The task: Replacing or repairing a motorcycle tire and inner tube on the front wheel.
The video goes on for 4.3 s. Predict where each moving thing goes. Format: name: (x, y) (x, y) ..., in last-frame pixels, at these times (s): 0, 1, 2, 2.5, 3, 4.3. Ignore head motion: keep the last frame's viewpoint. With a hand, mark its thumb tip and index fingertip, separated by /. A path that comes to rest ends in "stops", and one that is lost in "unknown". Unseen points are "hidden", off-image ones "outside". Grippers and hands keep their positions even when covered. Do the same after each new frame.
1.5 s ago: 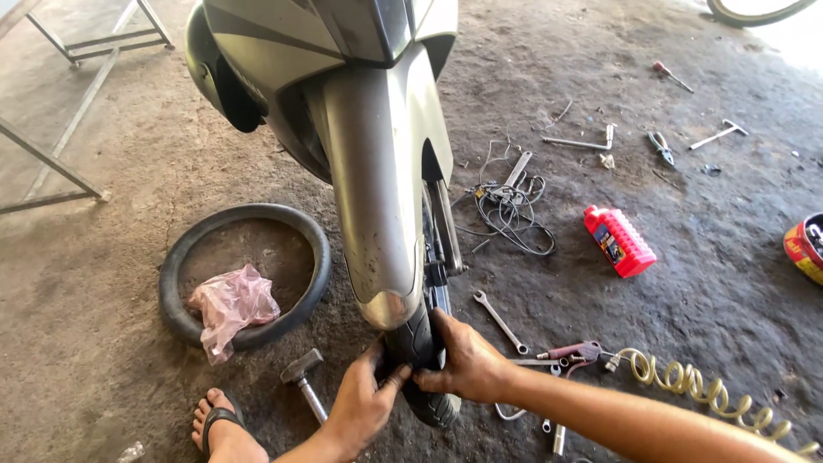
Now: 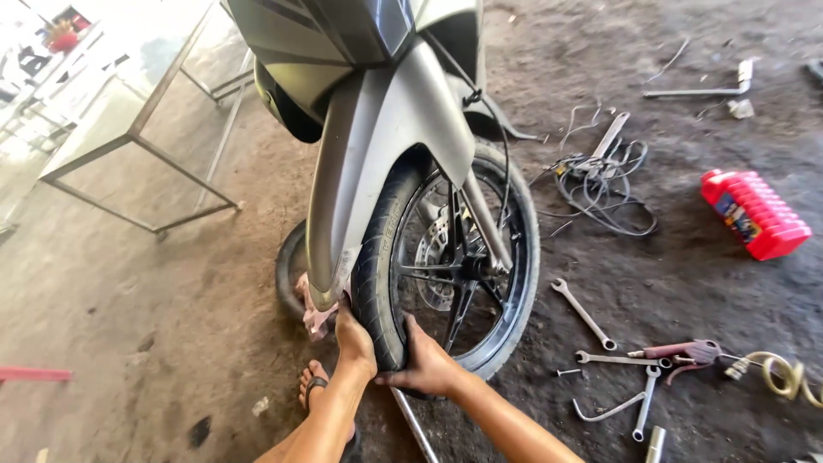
left hand: (338, 297)/(360, 284) (318, 299)/(340, 289) (334, 288)/(340, 277) (383, 319)/(346, 294) (388, 314)/(342, 290) (390, 300)/(347, 276)
right hand: (379, 386)/(403, 313) (372, 373)/(410, 305) (503, 323)/(503, 323) (536, 345)/(542, 338) (465, 341)/(477, 341) (465, 349)/(462, 345)

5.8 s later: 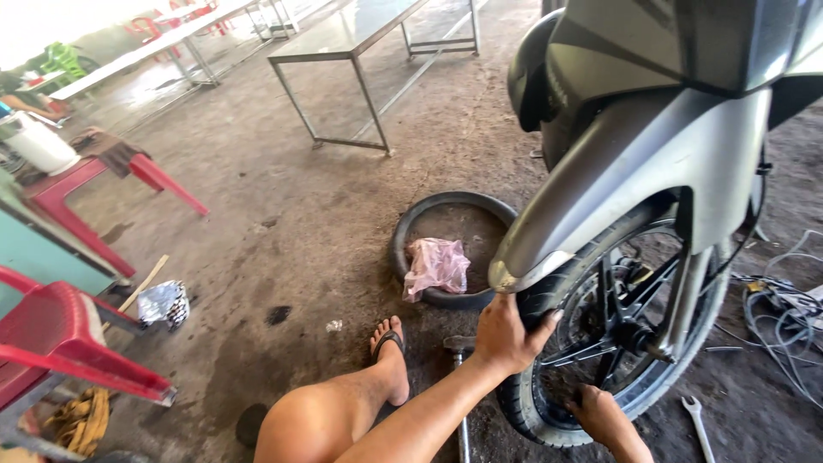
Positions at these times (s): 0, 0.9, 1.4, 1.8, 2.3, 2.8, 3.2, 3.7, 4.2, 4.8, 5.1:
motorcycle front wheel with tire: (615, 328) (614, 330) (606, 331) (606, 331) (596, 331) stops
steel combination wrench: outside outside outside outside outside outside outside outside outside (697, 435) (639, 404)
left hand: (558, 314)/(524, 273) (553, 321)/(517, 289) (544, 324)/(510, 296) (543, 325)/(505, 301) (541, 327)/(509, 300) (535, 325)/(501, 298) (538, 326)/(500, 292) (537, 325)/(505, 297) (537, 325)/(501, 290) stops
right hand: (566, 402)/(581, 399) (575, 409)/(589, 408) (573, 411)/(590, 414) (577, 410)/(596, 415) (577, 403)/(578, 395) outside outside outside outside (665, 426)/(661, 425) (593, 409)/(598, 411)

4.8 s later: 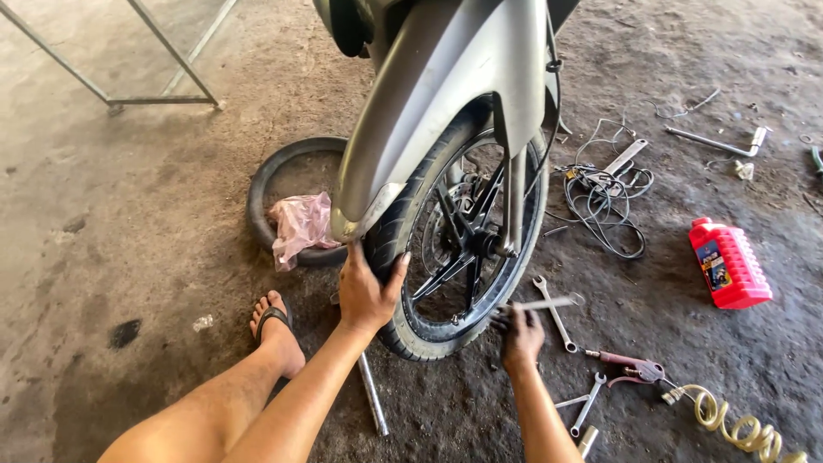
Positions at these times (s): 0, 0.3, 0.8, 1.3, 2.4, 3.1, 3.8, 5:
motorcycle front wheel with tire: (458, 239) (459, 240) (460, 240) (466, 232) (477, 239) (484, 260) (480, 256) (467, 249)
steel combination wrench: (540, 305) (499, 294) (491, 289) (495, 285) (522, 295) (570, 345) stops
left hand: (405, 254)/(360, 225) (404, 254)/(360, 224) (404, 256)/(356, 223) (411, 249)/(364, 217) (427, 259)/(389, 221) (453, 297)/(462, 272) (452, 289)/(457, 272) (421, 263)/(389, 245)
right hand: (519, 303)/(516, 303) (466, 307)/(471, 307) (465, 306)/(472, 304) (463, 302)/(470, 303) (491, 298)/(493, 299) (458, 306)/(478, 259) (459, 297)/(475, 254) (495, 371)/(509, 362)

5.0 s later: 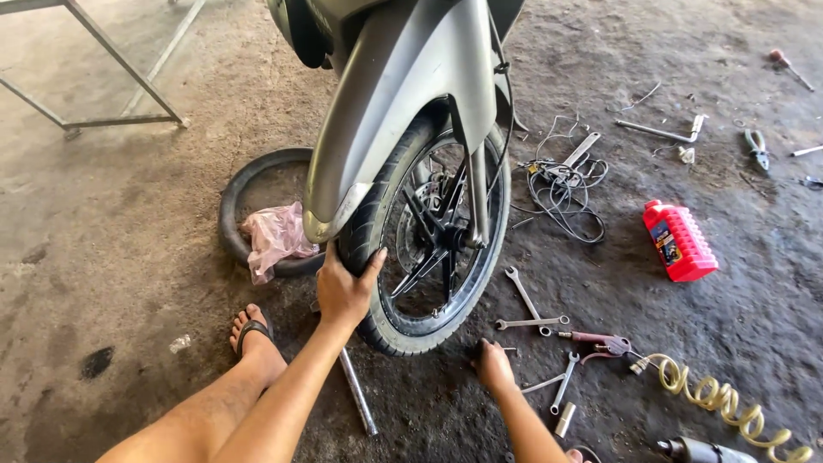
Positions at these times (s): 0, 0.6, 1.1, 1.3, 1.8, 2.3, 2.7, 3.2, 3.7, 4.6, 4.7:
left hand: (383, 250)/(351, 235) (382, 253)/(356, 240) (381, 256)/(360, 247) (382, 257)/(361, 247) (381, 259)/(361, 250) (382, 258)/(361, 249) (381, 258)/(362, 249) (386, 258)/(361, 246) (382, 258)/(362, 246) (387, 263)/(360, 249) (384, 261)/(365, 256)
right hand: (469, 358)/(481, 348) (437, 305)/(436, 299) (440, 304)/(437, 297) (441, 303)/(449, 302) (432, 299)/(450, 296) (434, 296)/(453, 293) (432, 295)/(442, 289) (439, 296)/(452, 298) (434, 298)/(452, 296) (437, 297)/(451, 296) (438, 306)/(453, 300)

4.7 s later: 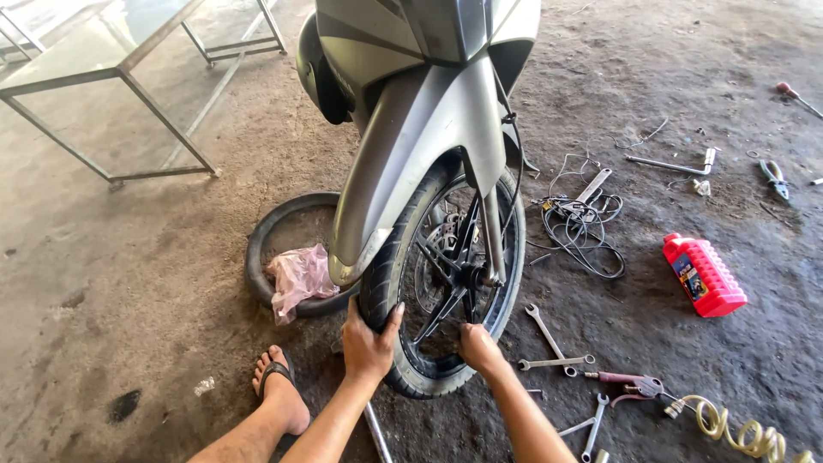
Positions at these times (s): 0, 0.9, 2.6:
motorcycle front wheel with tire: (445, 274) (392, 296) (392, 296)
T-handle socket wrench: (541, 258) (541, 258) (478, 207)
left hand: (398, 304)/(379, 299) (506, 184)/(479, 178) (425, 229)/(430, 251)
right hand: (453, 348)/(467, 342) (544, 245)/(541, 259) (490, 204)/(488, 202)

